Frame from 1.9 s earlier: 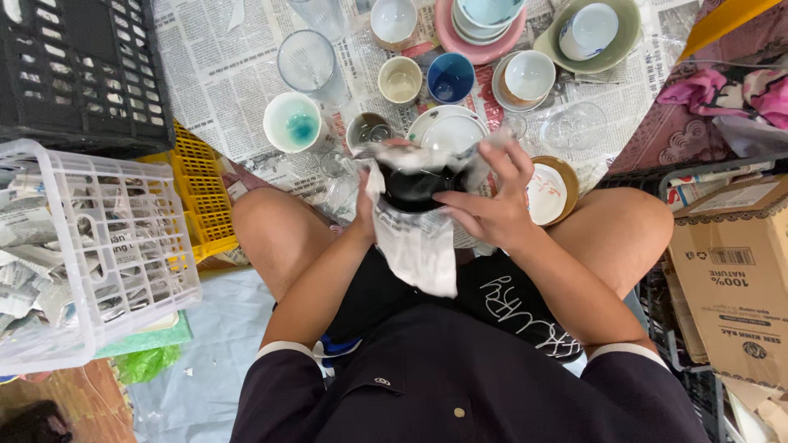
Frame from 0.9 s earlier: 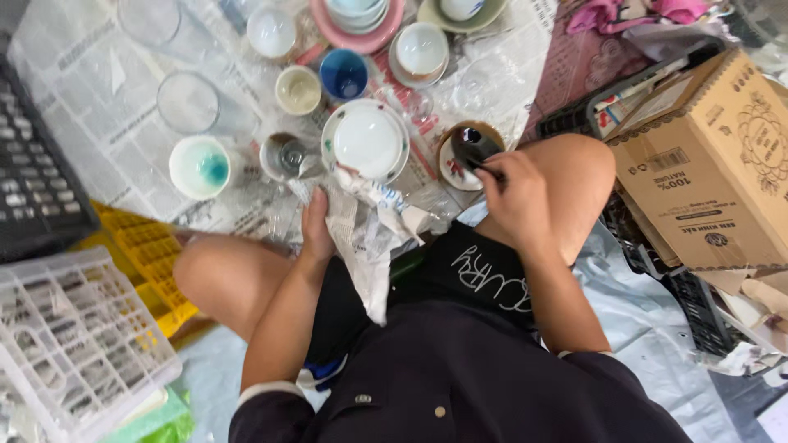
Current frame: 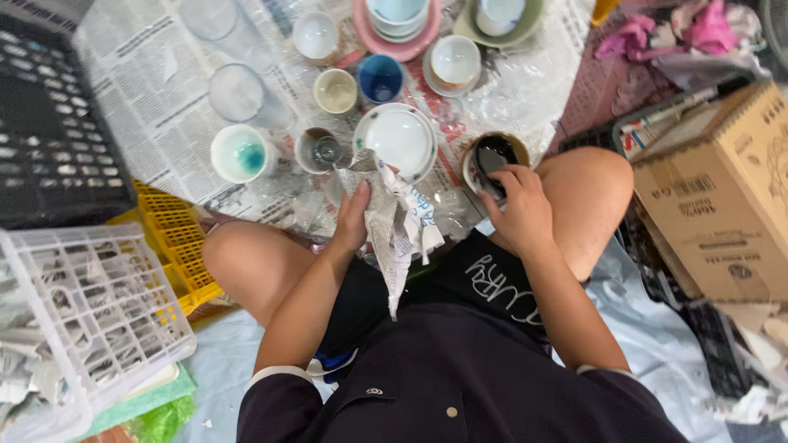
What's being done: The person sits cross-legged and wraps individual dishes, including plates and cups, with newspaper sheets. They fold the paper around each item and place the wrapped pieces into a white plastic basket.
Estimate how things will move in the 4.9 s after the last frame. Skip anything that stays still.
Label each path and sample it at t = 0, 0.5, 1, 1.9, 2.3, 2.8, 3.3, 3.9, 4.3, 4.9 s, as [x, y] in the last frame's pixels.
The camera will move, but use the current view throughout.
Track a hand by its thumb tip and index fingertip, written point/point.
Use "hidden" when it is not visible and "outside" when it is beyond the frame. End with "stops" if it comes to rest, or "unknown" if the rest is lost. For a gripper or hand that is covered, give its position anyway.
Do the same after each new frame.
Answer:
newspaper sheet with blue headline: [394, 224] [398, 218] [416, 225] [410, 215] [443, 198] [456, 182] [443, 178] [392, 193] [398, 199] [401, 198]
left hand: [364, 182]/[385, 166] [357, 189]/[368, 159] [331, 221]/[342, 136] [346, 174]/[349, 176] [396, 216]/[395, 199] [392, 209]/[387, 202] [388, 193]/[386, 175] [333, 171]/[337, 166] [329, 174]/[325, 157] [317, 195]/[332, 198]
right hand: [483, 195]/[493, 177] [425, 244]/[417, 179] [427, 174]/[408, 150] [452, 147]/[445, 139] [496, 120]/[488, 118] [530, 105]/[527, 103] [503, 112]/[503, 112] [432, 176]/[432, 167] [442, 162]/[440, 148] [457, 146]/[455, 154]

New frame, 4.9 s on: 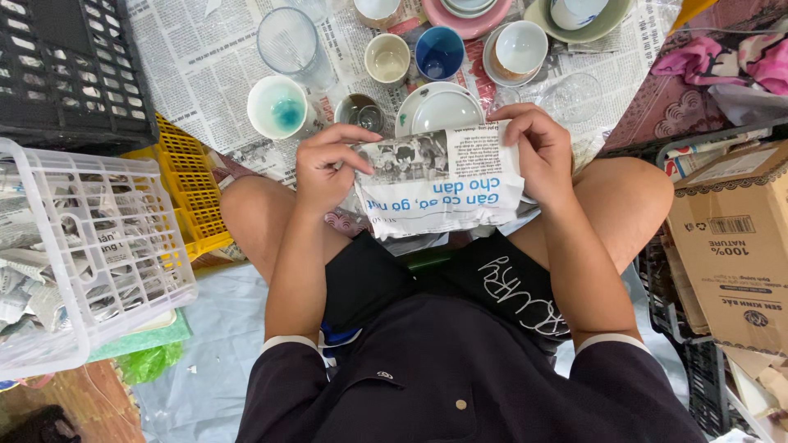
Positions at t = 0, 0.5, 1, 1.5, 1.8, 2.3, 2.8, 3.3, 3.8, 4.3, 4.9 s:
newspaper sheet with blue headline: [441, 180] [440, 179] [438, 182] [446, 206] [443, 201] [480, 184] [468, 178] [434, 220] [467, 194] [451, 215] [436, 173]
left hand: [353, 161]/[369, 167] [348, 173]/[373, 169] [377, 147]/[376, 125] [442, 194]/[437, 181] [442, 179]/[431, 172] [424, 171]/[418, 166] [398, 156]/[386, 148] [434, 178]/[427, 173] [416, 173]/[409, 170] [443, 202]/[434, 187] [404, 153]/[398, 146]
right hand: [510, 134]/[508, 142] [516, 141]/[500, 138] [484, 156]/[510, 149] [466, 182]/[473, 158] [462, 164]/[461, 152] [545, 115]/[539, 113] [535, 114]/[532, 108] [446, 173]/[442, 162] [524, 115]/[521, 110] [462, 161]/[458, 149] [472, 142]/[486, 106]

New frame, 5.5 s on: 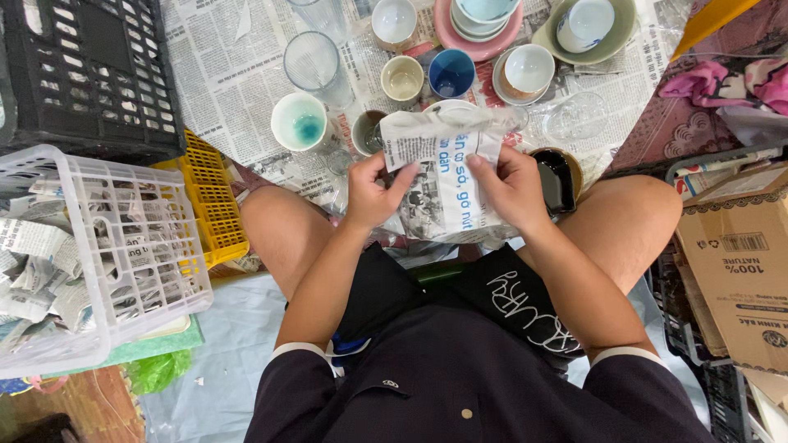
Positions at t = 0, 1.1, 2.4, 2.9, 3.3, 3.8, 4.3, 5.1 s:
newspaper sheet with blue headline: [448, 172] [447, 190] [449, 189] [445, 206] [443, 187] [438, 170] [444, 170] [450, 178]
left hand: [415, 167]/[414, 158] [388, 181]/[409, 179] [423, 182]/[417, 175] [428, 200]/[426, 191] [422, 179]/[404, 184] [417, 172]/[413, 167] [422, 176]/[421, 169] [419, 176]/[421, 168]
right hand: [472, 162]/[466, 157] [502, 171]/[478, 166] [483, 160]/[488, 157] [464, 190]/[467, 177] [478, 157]/[482, 156] [456, 176]/[455, 164] [471, 158]/[473, 155] [471, 169]/[466, 157]

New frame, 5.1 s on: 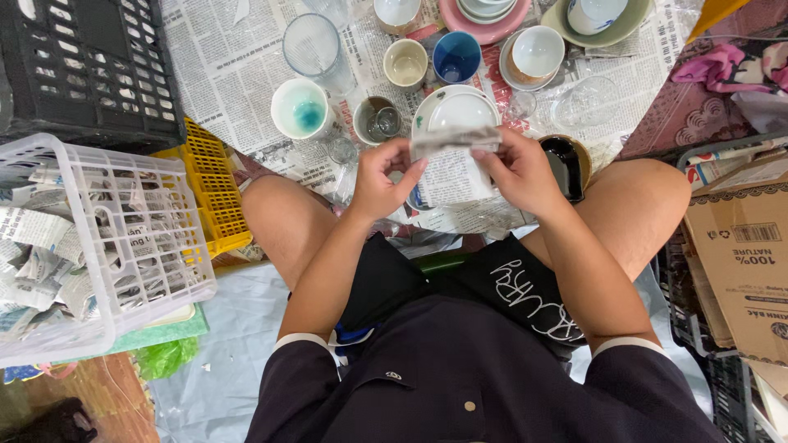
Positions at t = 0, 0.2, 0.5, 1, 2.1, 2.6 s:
newspaper sheet with blue headline: [454, 165] [460, 172] [461, 172] [455, 177] [456, 207] [451, 164]
left hand: [422, 163]/[424, 154] [412, 169]/[427, 160] [414, 171]/[425, 176] [417, 182]/[423, 174] [445, 195]/[444, 183] [432, 173]/[427, 170]
right hand: [476, 155]/[471, 142] [494, 171]/[476, 149] [488, 157]/[474, 164] [470, 167]/[467, 157] [461, 185]/[459, 178] [465, 163]/[464, 152]

